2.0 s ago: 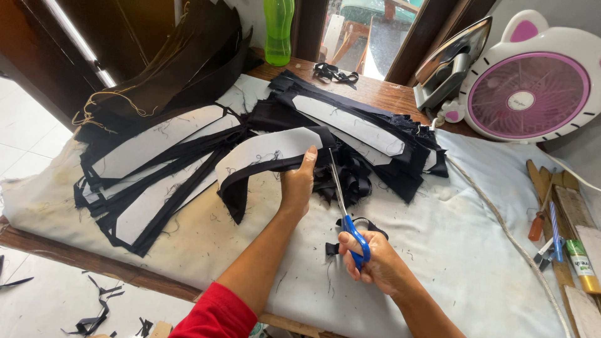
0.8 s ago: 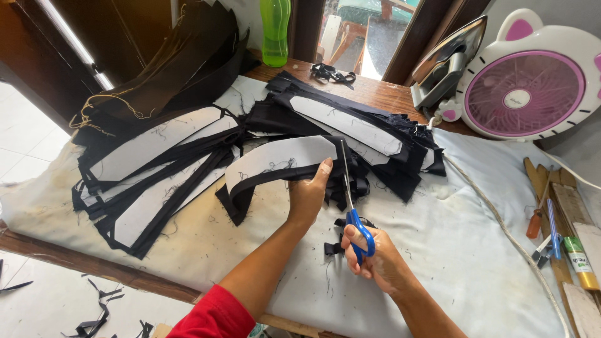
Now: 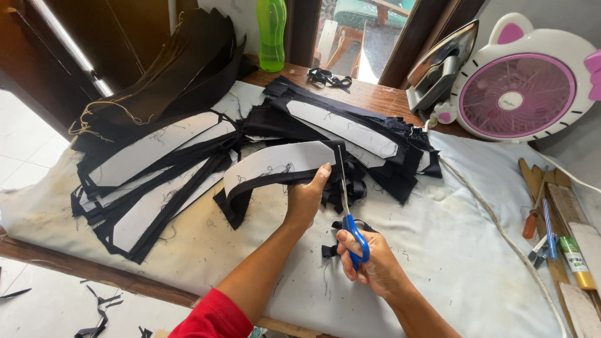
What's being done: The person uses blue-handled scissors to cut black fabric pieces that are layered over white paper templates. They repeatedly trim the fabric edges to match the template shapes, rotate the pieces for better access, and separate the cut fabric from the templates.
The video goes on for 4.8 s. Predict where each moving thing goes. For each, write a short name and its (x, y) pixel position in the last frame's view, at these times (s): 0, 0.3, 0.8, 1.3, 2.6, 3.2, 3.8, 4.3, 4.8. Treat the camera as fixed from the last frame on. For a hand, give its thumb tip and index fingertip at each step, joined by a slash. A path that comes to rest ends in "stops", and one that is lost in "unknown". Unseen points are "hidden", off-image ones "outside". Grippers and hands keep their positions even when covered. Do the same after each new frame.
blue-handled scissors: (347, 214) (351, 211) (351, 212) (340, 216) (340, 219) (339, 220) (339, 222) stops
black fabric piece with white template: (278, 162) (280, 165) (280, 163) (258, 155) (264, 160) (257, 157) (248, 151) stops
left hand: (328, 166)/(326, 161) (333, 171)/(332, 165) (333, 171)/(330, 166) (304, 156)/(301, 150) (314, 163)/(315, 164) (306, 158)/(307, 157) (294, 158)/(306, 162) (294, 162)/(306, 166) (296, 164)/(306, 168)
right hand: (338, 232)/(341, 252) (345, 226)/(345, 249) (343, 227)/(343, 249) (342, 236)/(332, 256) (334, 238)/(337, 261) (336, 242)/(340, 263) (342, 246)/(350, 265) stops

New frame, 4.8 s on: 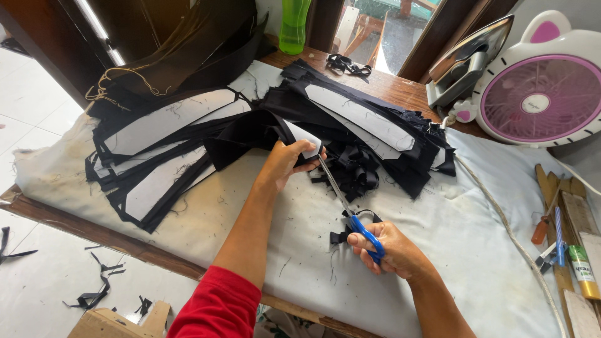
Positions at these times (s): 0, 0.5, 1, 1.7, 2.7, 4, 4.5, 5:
blue-handled scissors: (349, 212) (350, 212) (405, 180) (449, 188) (375, 190) (371, 195) stops
black fabric piece with white template: (266, 132) (265, 130) (356, 192) (357, 158) (303, 143) (320, 160) stops
left hand: (312, 147)/(323, 152) (311, 142)/(322, 148) (393, 246)/(374, 236) (269, 161)/(317, 143) (337, 145)/(340, 145) (347, 160)/(357, 169) (348, 159)/(356, 171) (346, 159)/(373, 170)
right hand: (348, 237)/(358, 252) (348, 238)/(353, 249) (411, 189)/(374, 192) (420, 188)/(419, 191) (373, 208)/(358, 222) (373, 212)/(345, 226) (371, 212)/(343, 227) (363, 213)/(344, 229)

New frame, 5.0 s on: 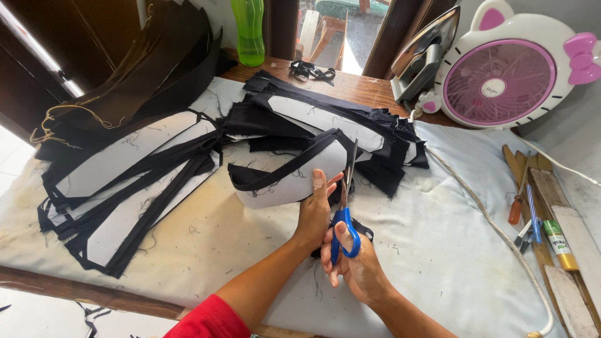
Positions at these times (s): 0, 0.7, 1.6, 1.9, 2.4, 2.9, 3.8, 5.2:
blue-handled scissors: (344, 207) (341, 209) (338, 207) (338, 207) (333, 211) (344, 206) (349, 206) (331, 219)
black fabric piece with white template: (291, 175) (283, 168) (271, 165) (271, 165) (268, 163) (276, 169) (279, 171) (260, 131)
left hand: (315, 173)/(346, 178) (306, 164)/(316, 165) (318, 163)/(319, 162) (317, 163)/(320, 162) (311, 160)/(314, 161) (326, 171)/(325, 171) (327, 177)/(334, 148) (289, 146)/(271, 170)
right hand: (340, 224)/(324, 242) (333, 227)/(327, 246) (339, 223)/(327, 246) (337, 224)/(328, 246) (326, 232)/(328, 252) (338, 222)/(332, 244) (346, 218)/(333, 241) (333, 240)/(339, 260)

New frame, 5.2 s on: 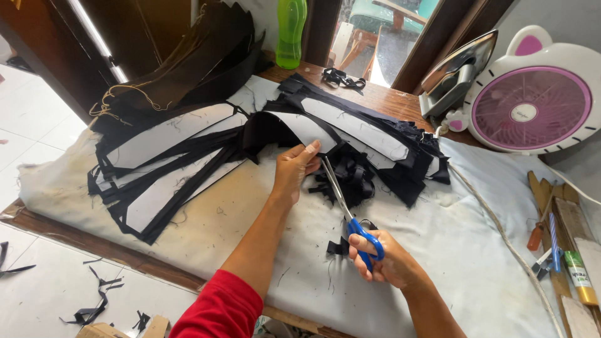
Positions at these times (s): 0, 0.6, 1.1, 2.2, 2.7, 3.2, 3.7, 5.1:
blue-handled scissors: (349, 218) (349, 217) (349, 218) (369, 204) (400, 196) (433, 186) (436, 185) (350, 213)
black fabric piece with white template: (291, 128) (289, 127) (288, 128) (201, 79) (176, 131) stops
black fabric piece with white template: (356, 129) (356, 129) (356, 129) (356, 129) (356, 129) (356, 129) (363, 123) (300, 136)
left hand: (319, 144)/(299, 164) (317, 142)/(318, 154) (317, 142)/(318, 155) (160, 113)/(157, 92) (222, 125)/(228, 118) (357, 136)/(355, 130) (382, 137)/(381, 141) (324, 151)/(323, 152)
right hand: (350, 238)/(353, 258) (348, 234)/(353, 254) (344, 237)/(355, 255) (360, 216)/(361, 235) (384, 199)/(382, 219) (408, 188)/(406, 210) (412, 184)/(407, 205) (348, 237)/(340, 249)

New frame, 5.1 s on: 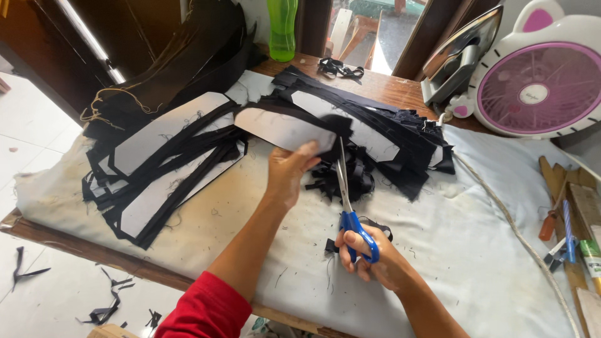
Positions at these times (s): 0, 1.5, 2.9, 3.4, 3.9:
blue-handled scissors: (347, 208) (358, 203) (435, 201) (384, 187) (347, 207)
black fabric piece with white template: (289, 131) (290, 140) (323, 227) (290, 157) (267, 162)
left hand: (317, 146)/(315, 147) (328, 155)/(330, 149) (359, 200)/(373, 203) (324, 147)/(327, 146) (312, 146)/(310, 142)
right hand: (345, 234)/(339, 246) (356, 222)/(343, 238) (393, 201)/(400, 205) (370, 205)/(359, 212) (352, 228)/(333, 246)

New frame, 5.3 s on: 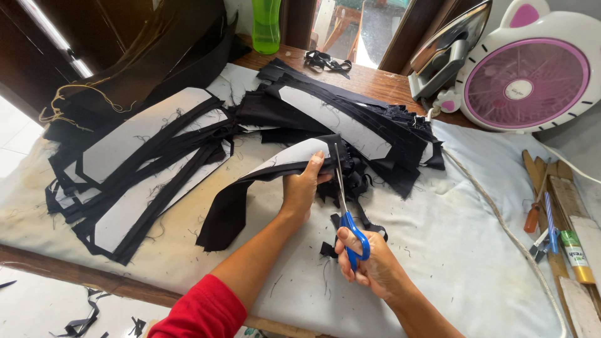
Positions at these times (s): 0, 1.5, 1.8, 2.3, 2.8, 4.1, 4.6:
left hand: (321, 154)/(323, 151) (326, 159)/(328, 155) (325, 157)/(328, 155) (333, 165)/(337, 166) (337, 167)/(341, 170) (319, 169)/(329, 152) (320, 170)/(307, 176)

